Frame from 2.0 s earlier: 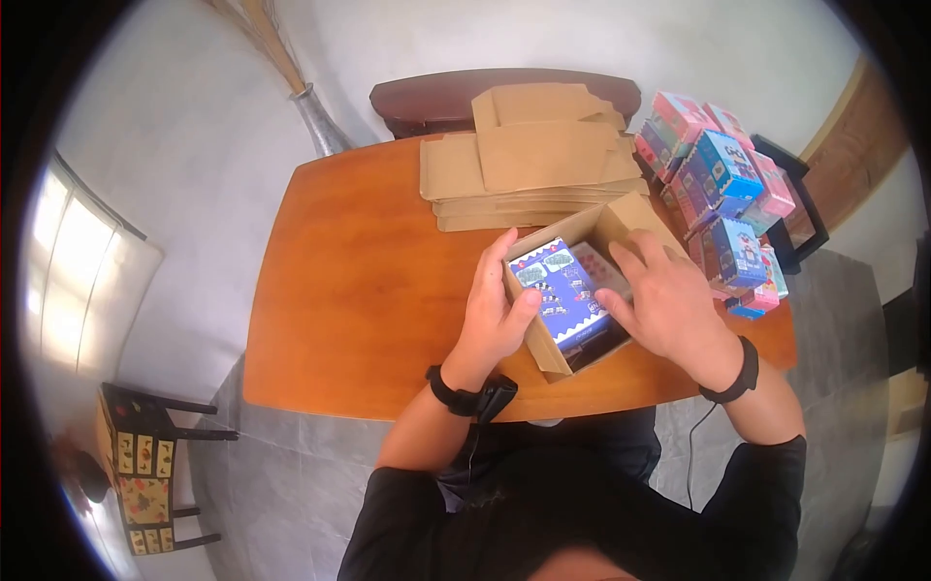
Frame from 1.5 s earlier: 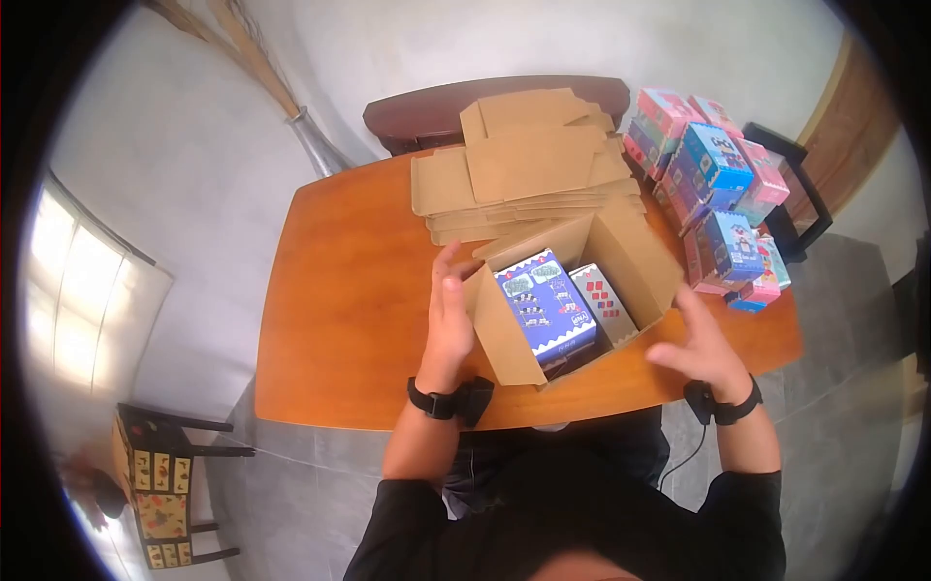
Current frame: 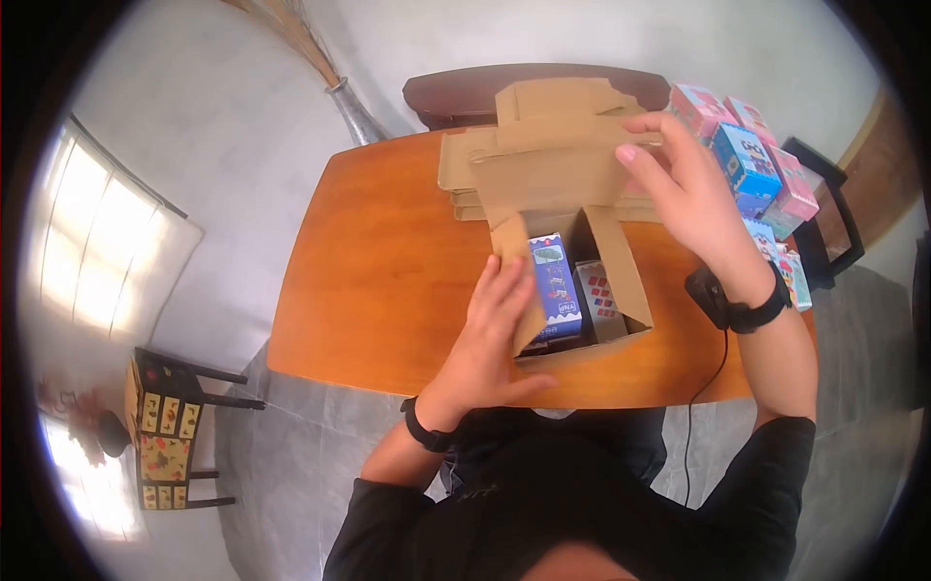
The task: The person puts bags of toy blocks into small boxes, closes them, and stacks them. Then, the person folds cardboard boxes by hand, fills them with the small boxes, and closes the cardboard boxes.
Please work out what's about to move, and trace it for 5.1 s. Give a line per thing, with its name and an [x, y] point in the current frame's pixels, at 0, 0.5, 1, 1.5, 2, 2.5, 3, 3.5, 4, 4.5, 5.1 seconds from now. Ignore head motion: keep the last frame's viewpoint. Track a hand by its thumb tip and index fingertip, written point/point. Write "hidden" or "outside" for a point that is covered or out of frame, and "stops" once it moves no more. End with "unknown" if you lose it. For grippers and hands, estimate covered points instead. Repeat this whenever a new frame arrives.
brown cardboard box: [567, 276] [556, 280] [556, 284] [533, 282] [327, 233] [326, 177] stops
brown cardboard box: [564, 110] [564, 110] [564, 110] [564, 110] [564, 110] [564, 110] [564, 110] [576, 130] [583, 146] [602, 214] [608, 198]
left hand: [553, 372]/[520, 267] [536, 350]/[514, 289] [539, 357]/[525, 316] [506, 359]/[482, 310] [330, 281]/[317, 262] [331, 213]/[308, 214] [471, 174]/[457, 164] [515, 172]/[500, 163] [516, 209]/[520, 203] [534, 248]/[537, 219] [523, 213]/[534, 188]
right hand: [625, 145]/[627, 140] [617, 331]/[612, 305] [611, 344]/[604, 321] [568, 374]/[578, 290] [368, 260]/[378, 219] [451, 246]/[458, 217] [652, 212]/[649, 205] [651, 213]/[646, 207] [654, 199]/[644, 196] [661, 212]/[658, 186] [697, 205]/[693, 174]

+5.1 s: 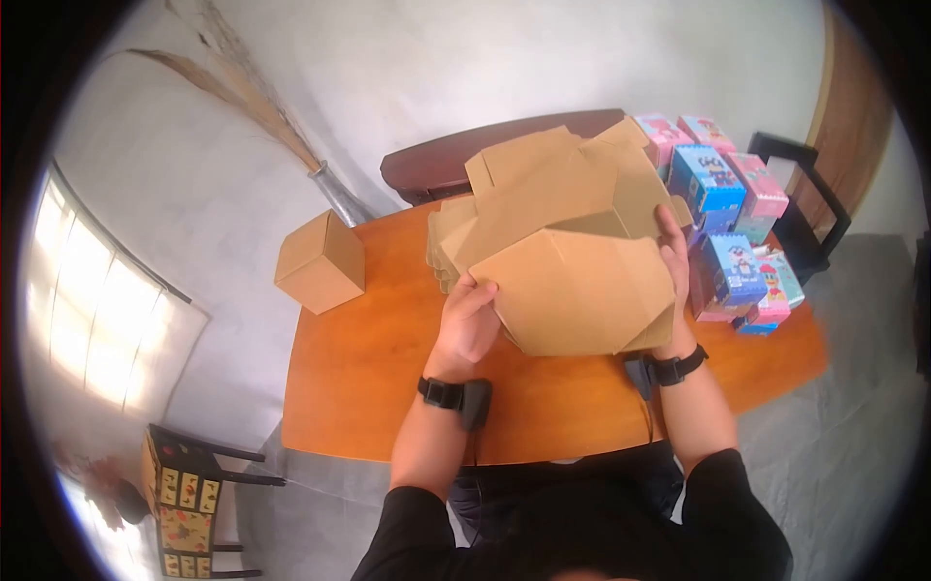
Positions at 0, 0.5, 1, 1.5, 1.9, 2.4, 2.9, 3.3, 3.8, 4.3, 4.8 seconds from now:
brown cardboard box: [570, 254] [575, 263] [561, 307] [559, 307] [566, 313] [568, 320] [567, 330] [570, 339] [563, 345] stops
left hand: [493, 284]/[501, 258] [507, 367]/[519, 349] [501, 410]/[516, 426] [486, 276]/[462, 239] [478, 277]/[474, 252] [492, 308]/[474, 254] [472, 312]/[495, 287] [468, 329]/[493, 304] [449, 368]/[498, 332] [445, 384]/[487, 340] [442, 391]/[490, 343]
right hand: [658, 239]/[653, 208] [619, 210]/[603, 147] [599, 266]/[569, 222] [603, 271]/[572, 250] [607, 272]/[598, 260] [604, 267]/[603, 256] [611, 270]/[594, 285] [623, 309]/[601, 301] [613, 308]/[609, 316] [646, 287]/[635, 320] [642, 295]/[619, 320]

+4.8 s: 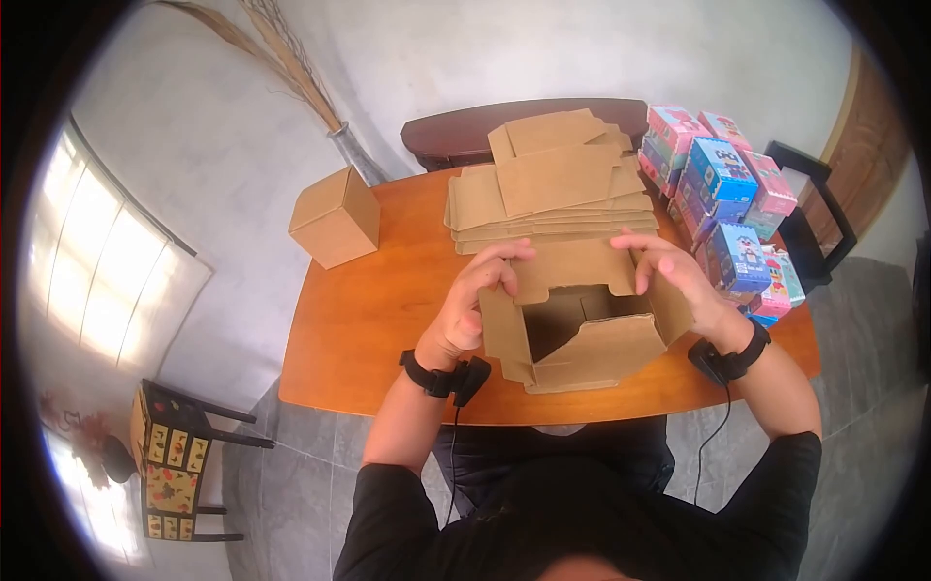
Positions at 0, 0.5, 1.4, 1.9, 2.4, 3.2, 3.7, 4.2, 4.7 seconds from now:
brown cardboard box: [582, 312] [574, 313] [573, 315] [566, 317] [572, 313] [575, 307] [577, 295] [570, 293] [547, 291]
left hand: [468, 327]/[511, 294] [550, 300]/[535, 288] [561, 332]/[553, 270] [574, 360]/[571, 291] [574, 365]/[567, 313] [562, 364]/[557, 298] [529, 302]/[494, 241] [529, 342]/[511, 286] [495, 328]/[500, 309]
right hand: [661, 256]/[636, 282] [614, 273]/[618, 283] [625, 315]/[612, 265] [604, 321]/[606, 289] [605, 331]/[611, 316] [603, 364]/[599, 295] [637, 267]/[626, 220] [618, 315]/[619, 258] [594, 309]/[604, 268]

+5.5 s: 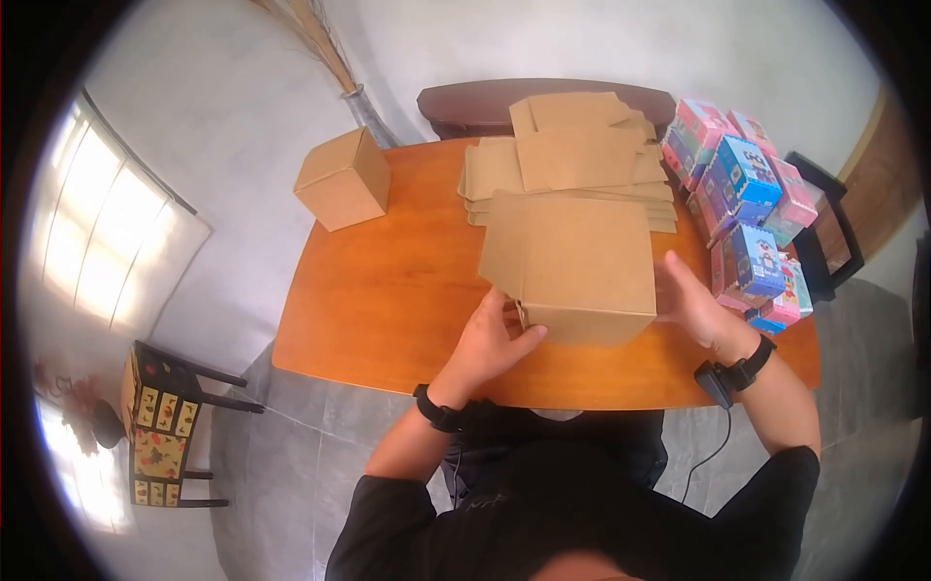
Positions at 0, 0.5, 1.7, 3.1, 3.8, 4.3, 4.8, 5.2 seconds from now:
pair of blue and brown toy boxes: [748, 264] [748, 264] [748, 264] [747, 267] [748, 268] [713, 229] [547, 254] [555, 241]
left hand: [542, 331]/[522, 280] [474, 229]/[467, 218] [508, 244]/[520, 213] [527, 254]/[524, 216] [525, 254]/[524, 216] [521, 257]/[515, 218] [519, 253]/[505, 217] [525, 255]/[502, 216]
right hand: [668, 255]/[641, 262] [648, 270]/[638, 249] [651, 284]/[648, 276] [776, 277]/[751, 281] [766, 276]/[749, 281] [729, 272]/[737, 218] [561, 271]/[583, 210] [566, 282]/[583, 205]

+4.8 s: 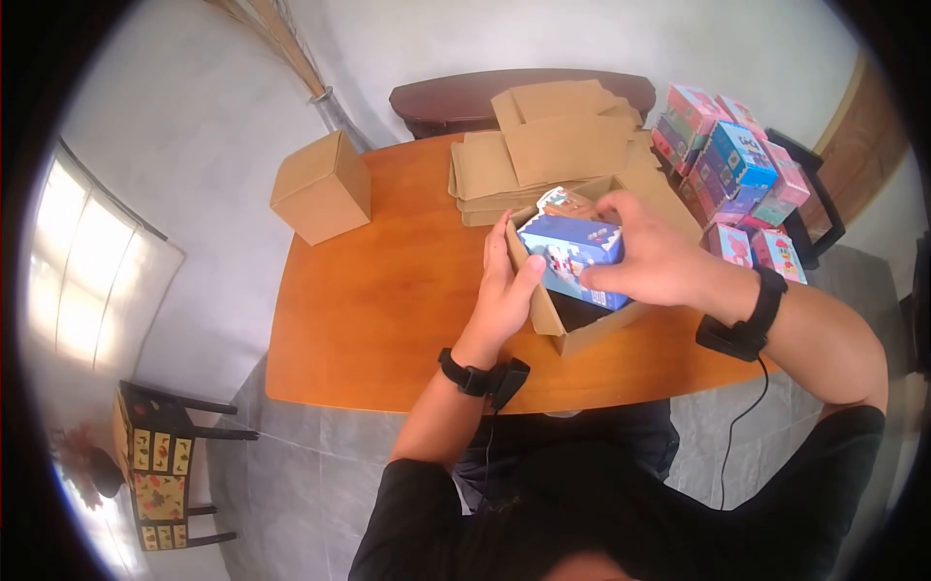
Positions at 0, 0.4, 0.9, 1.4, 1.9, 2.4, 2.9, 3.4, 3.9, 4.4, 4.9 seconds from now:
brown cardboard box: [589, 276] [591, 272] [605, 273] [599, 274] [601, 270] [602, 271] [600, 269] [612, 269] stops
pair of blue and brown toy boxes: [572, 254] [581, 241] [600, 291] [598, 295] [589, 298] [590, 298] [585, 299] [575, 301] stops
pair of pink and blue toy boxes: [774, 256] [774, 256] [774, 256] [774, 256] [774, 256] [774, 256] [774, 256] [774, 256] [773, 267] [771, 281] [779, 252]
left hand: [537, 255]/[511, 216] [542, 256]/[509, 215] [556, 266]/[525, 219] [557, 266]/[527, 219] [557, 265]/[530, 217] [556, 263]/[529, 216] [554, 263]/[528, 217] [549, 258]/[534, 212] [558, 257]/[539, 212] unknown
right hand: [590, 272]/[601, 205] [595, 283]/[603, 200] [579, 282]/[602, 252] [582, 301]/[610, 254] [596, 294]/[604, 238] [615, 284]/[600, 267] [607, 282]/[591, 256] [768, 218]/[774, 203] [785, 275]/[792, 286] [778, 295]/[778, 296] [794, 278]/[810, 232]

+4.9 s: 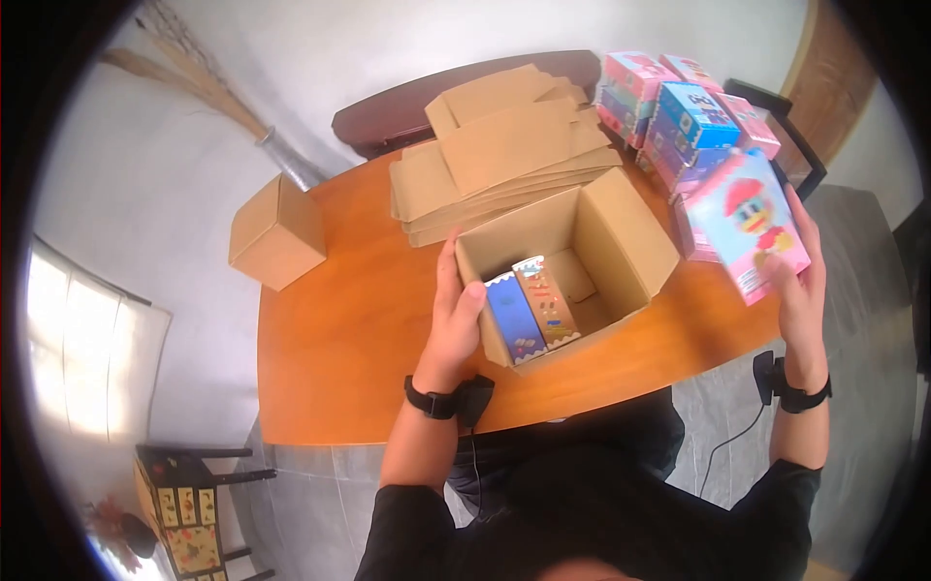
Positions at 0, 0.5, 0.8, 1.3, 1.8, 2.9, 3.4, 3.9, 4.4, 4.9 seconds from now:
brown cardboard box: [553, 276] [541, 286] [546, 282] [547, 281] hidden [550, 275] [546, 277] [563, 296] [551, 295] [552, 292]
pair of pink and blue toy boxes: [746, 225] [526, 272] [511, 276] [528, 275] [531, 284] [548, 289] [548, 289] hidden hidden hidden
right hand: [768, 253]/[783, 194] [547, 297]/[535, 201] [511, 295]/[532, 213] [538, 240]/[528, 196] [551, 247]/[550, 207] [653, 181]/[644, 174] [617, 250]/[595, 222] [628, 312]/[603, 224] [620, 341]/[590, 292] [620, 345]/[588, 299]

